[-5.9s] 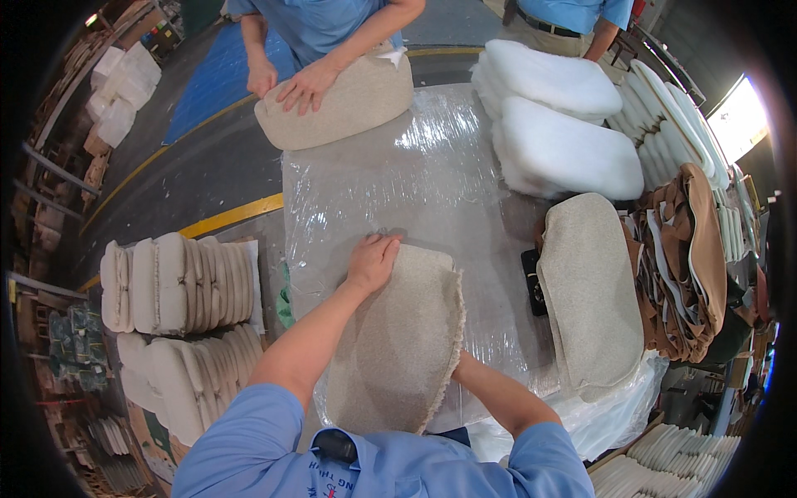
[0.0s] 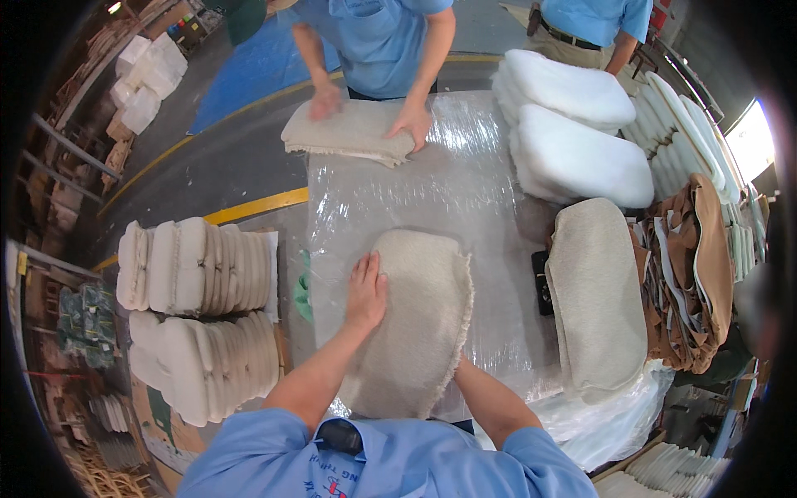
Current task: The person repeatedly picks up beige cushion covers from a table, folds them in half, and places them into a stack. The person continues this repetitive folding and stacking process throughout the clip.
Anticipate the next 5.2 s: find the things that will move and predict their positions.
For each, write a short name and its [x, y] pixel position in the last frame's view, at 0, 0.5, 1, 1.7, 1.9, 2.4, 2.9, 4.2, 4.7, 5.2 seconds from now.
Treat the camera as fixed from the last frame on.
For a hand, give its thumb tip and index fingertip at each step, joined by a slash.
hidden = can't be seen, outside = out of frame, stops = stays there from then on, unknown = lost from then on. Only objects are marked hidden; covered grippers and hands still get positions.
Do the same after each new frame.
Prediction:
left hand: [383, 278]/[374, 254] [388, 273]/[376, 247] [390, 277]/[378, 249] [394, 277]/[383, 250] [393, 277]/[382, 250] [415, 263]/[419, 238] [419, 265]/[422, 240] [431, 243]/[433, 230] stops

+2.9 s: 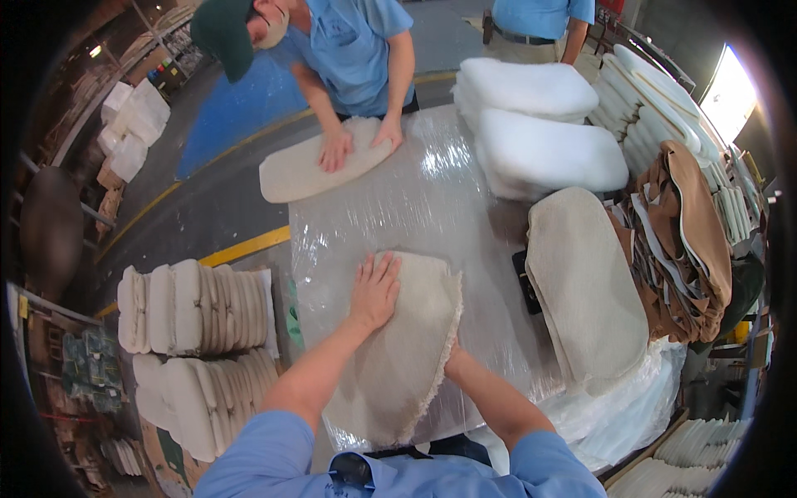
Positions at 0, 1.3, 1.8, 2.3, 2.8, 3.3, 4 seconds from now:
left hand: [398, 283]/[398, 258] [407, 260]/[409, 247] [410, 262]/[411, 249] stops
right hand: [416, 331]/[407, 312] [425, 310]/[409, 306] [411, 336]/[401, 320] [400, 357]/[393, 333] [407, 374]/[396, 354] [407, 373]/[394, 354] [399, 371]/[388, 357]

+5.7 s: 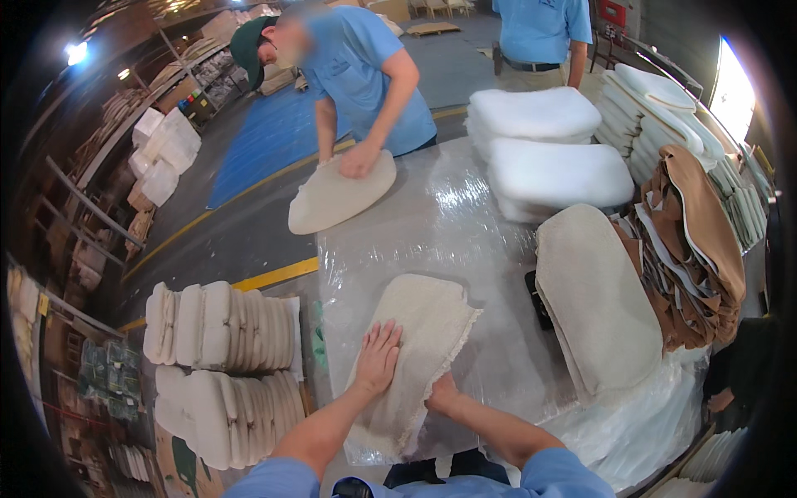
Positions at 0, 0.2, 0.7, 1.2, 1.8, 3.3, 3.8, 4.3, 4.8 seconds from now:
left hand: [396, 349]/[399, 326] [392, 341]/[397, 321] [401, 348]/[401, 321] [432, 375]/[420, 343] [423, 388]/[432, 374] [397, 418]/[370, 400] [418, 411]/[418, 402] [372, 354]/[378, 342] [405, 337]/[421, 317]
right hand: [414, 394]/[406, 373] [422, 404]/[410, 386] [432, 414]/[416, 401] [490, 382]/[489, 386] [434, 409]/[425, 396] [443, 351]/[445, 319] [434, 424]/[425, 414] [404, 403]/[400, 380] [423, 391]/[422, 367]

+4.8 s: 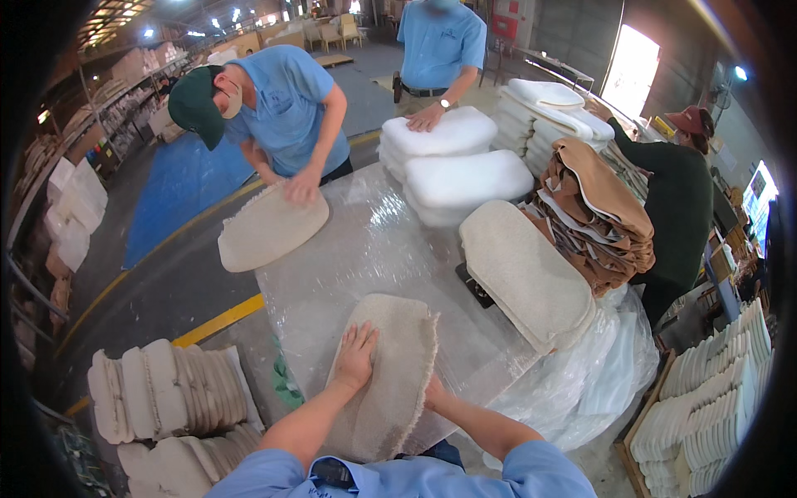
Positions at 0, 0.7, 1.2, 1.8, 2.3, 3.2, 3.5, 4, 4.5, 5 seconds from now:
beige padded cushion cover: [384, 373] [377, 374] [377, 377] [383, 380] [382, 379] [376, 372] [356, 374] [368, 384] [376, 379] [374, 382]
white stuffing tuft: hidden hidden hidden hidden hidden [522, 346] [374, 384] [276, 395] [281, 387] [285, 379]
left hand: [362, 350]/[372, 329] [386, 321]/[399, 306] [386, 320]/[398, 306] [389, 320]/[402, 306] [378, 355]/[392, 338] [391, 409]/[403, 394] [367, 385]/[379, 379] [271, 388]/[273, 383] [294, 371]/[296, 371] [288, 402]/[287, 399]
right hand: [393, 396]/[383, 375] [397, 373]/[387, 365] [386, 410]/[381, 388] [388, 436]/[379, 404] [414, 388]/[396, 381] [520, 332]/[523, 325] [374, 392]/[374, 361] [373, 370]/[380, 333] [378, 439]/[366, 409] [379, 366]/[380, 333]

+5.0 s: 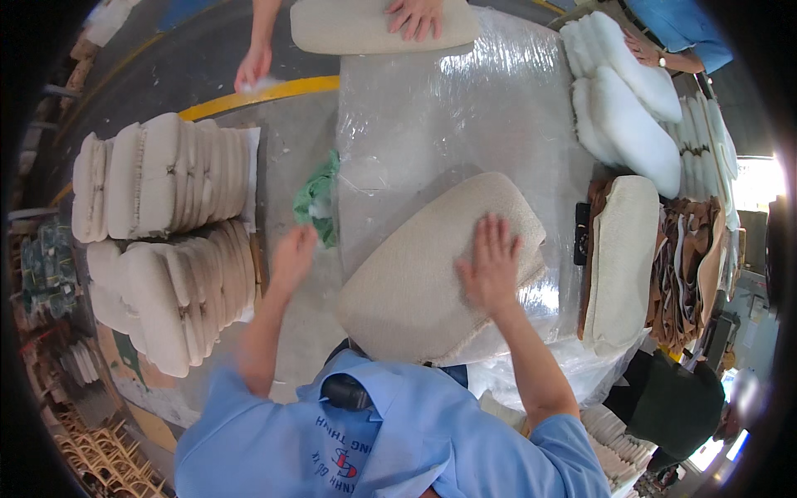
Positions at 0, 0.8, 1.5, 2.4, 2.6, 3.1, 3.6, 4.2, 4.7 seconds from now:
beige padded cushion cover: [438, 271] [441, 268] [438, 262] [455, 259] [459, 258] [460, 268] [449, 254] [478, 277] [478, 277]
small white stuffing scrap: hidden hidden hidden hidden hidden [502, 273] [507, 289] [513, 312] [434, 239]
left hand: [313, 240]/[311, 231] [348, 250]/[362, 234] [463, 322]/[464, 309] [476, 296]/[475, 293] [475, 278]/[469, 275] [491, 227]/[506, 217] [470, 228]/[501, 216] [514, 282]/[518, 274] [447, 246]/[451, 232]
right hand: [454, 256]/[478, 218] [472, 266]/[492, 238] [493, 288]/[490, 289] [470, 286]/[480, 280] [479, 286]/[492, 278] [500, 272]/[499, 269] [501, 264]/[508, 254] [525, 318]/[527, 312] [524, 296]/[524, 282]

